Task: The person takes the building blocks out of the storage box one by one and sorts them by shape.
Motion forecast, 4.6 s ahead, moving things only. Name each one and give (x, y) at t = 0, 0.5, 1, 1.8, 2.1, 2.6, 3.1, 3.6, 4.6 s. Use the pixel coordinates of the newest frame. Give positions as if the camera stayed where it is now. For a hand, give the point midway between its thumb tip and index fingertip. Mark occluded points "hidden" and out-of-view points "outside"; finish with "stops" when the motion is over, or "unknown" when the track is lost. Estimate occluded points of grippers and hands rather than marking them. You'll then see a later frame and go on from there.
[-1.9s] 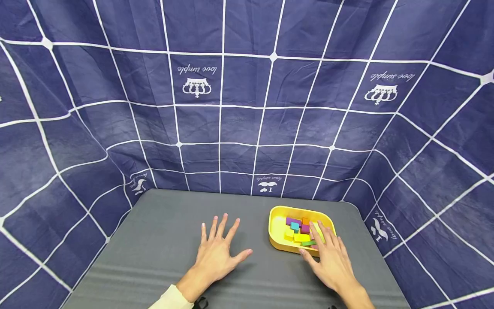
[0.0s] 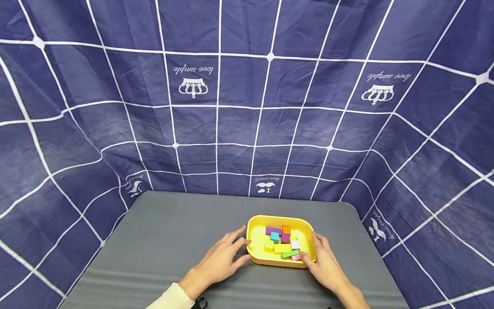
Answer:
yellow plastic storage box: (281, 241) (265, 246) (251, 250) (255, 250) stops
turquoise cube block: (275, 236) (275, 236) (275, 236) (275, 236) (275, 236) (275, 236) (275, 236) (245, 244) (246, 245)
left hand: (248, 254) (229, 259) (216, 262) (237, 244) stops
right hand: (306, 246) (289, 252) (276, 256) (276, 252) (273, 247) (257, 243) (241, 248) stops

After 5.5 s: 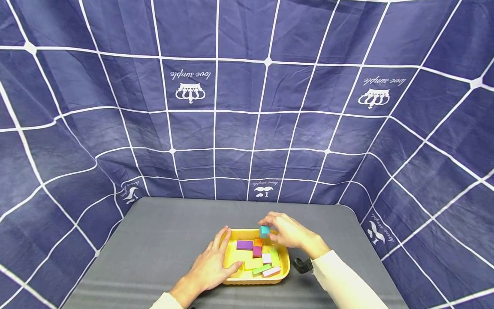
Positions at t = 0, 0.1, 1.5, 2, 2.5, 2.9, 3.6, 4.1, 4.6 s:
turquoise cube block: (265, 231) (268, 228) (295, 234) stops
yellow cube block: (241, 259) (241, 259) (241, 259) (241, 259) (241, 259) (241, 259) (240, 261) (244, 255) (255, 248)
right hand: (262, 233) (267, 231) (292, 234) (285, 228) (267, 237) (246, 255) (235, 269) (240, 260) (251, 249)

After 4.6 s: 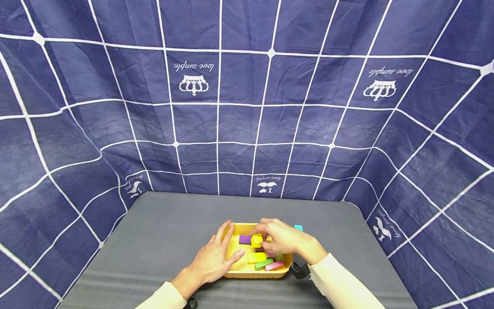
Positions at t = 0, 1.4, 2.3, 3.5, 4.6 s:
yellow cube block: (257, 241) (297, 228) (311, 232) stops
right hand: (254, 243) (297, 230) (312, 234) (309, 230) (278, 233)

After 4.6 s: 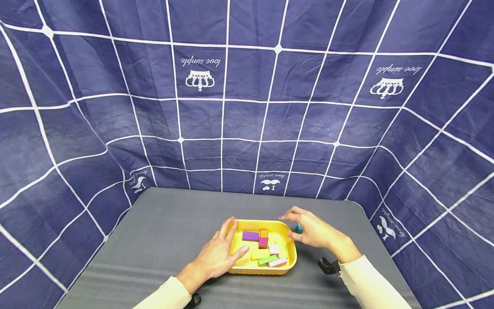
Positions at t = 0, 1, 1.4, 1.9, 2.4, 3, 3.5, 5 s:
light pink cube block: (274, 250) (274, 250) (273, 249) (274, 249) (268, 248) (268, 247) (271, 243) (287, 231)
right hand: (283, 231) (266, 251) (269, 254) (269, 255) (260, 252) (261, 250) (265, 246) (285, 232)

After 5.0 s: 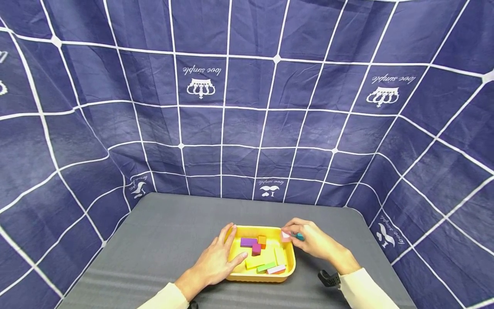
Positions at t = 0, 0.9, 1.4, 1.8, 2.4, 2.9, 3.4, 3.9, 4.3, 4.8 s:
light pink cube block: (286, 236) (298, 232) (309, 232) (320, 233) (327, 235) stops
right hand: (283, 238) (297, 234) (309, 233) (319, 234) (327, 237) (326, 241) (326, 241) (324, 236) (315, 235) (299, 233)

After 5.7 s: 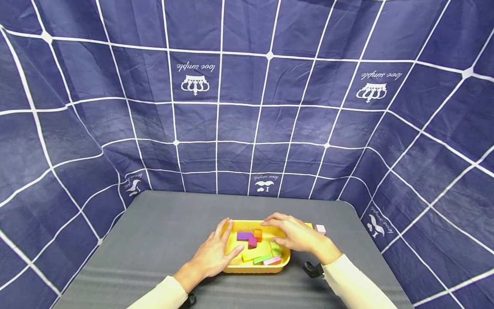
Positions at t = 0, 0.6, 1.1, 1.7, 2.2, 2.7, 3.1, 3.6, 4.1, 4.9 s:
magenta cube block: (252, 243) (252, 243) (252, 243) (252, 243) (253, 244) (253, 244) (253, 242) (254, 237) (256, 234) (268, 231)
right hand: (265, 236) (252, 243) (247, 246) (247, 248) (248, 249) (248, 248) (249, 245) (249, 241) (252, 238) (262, 236)

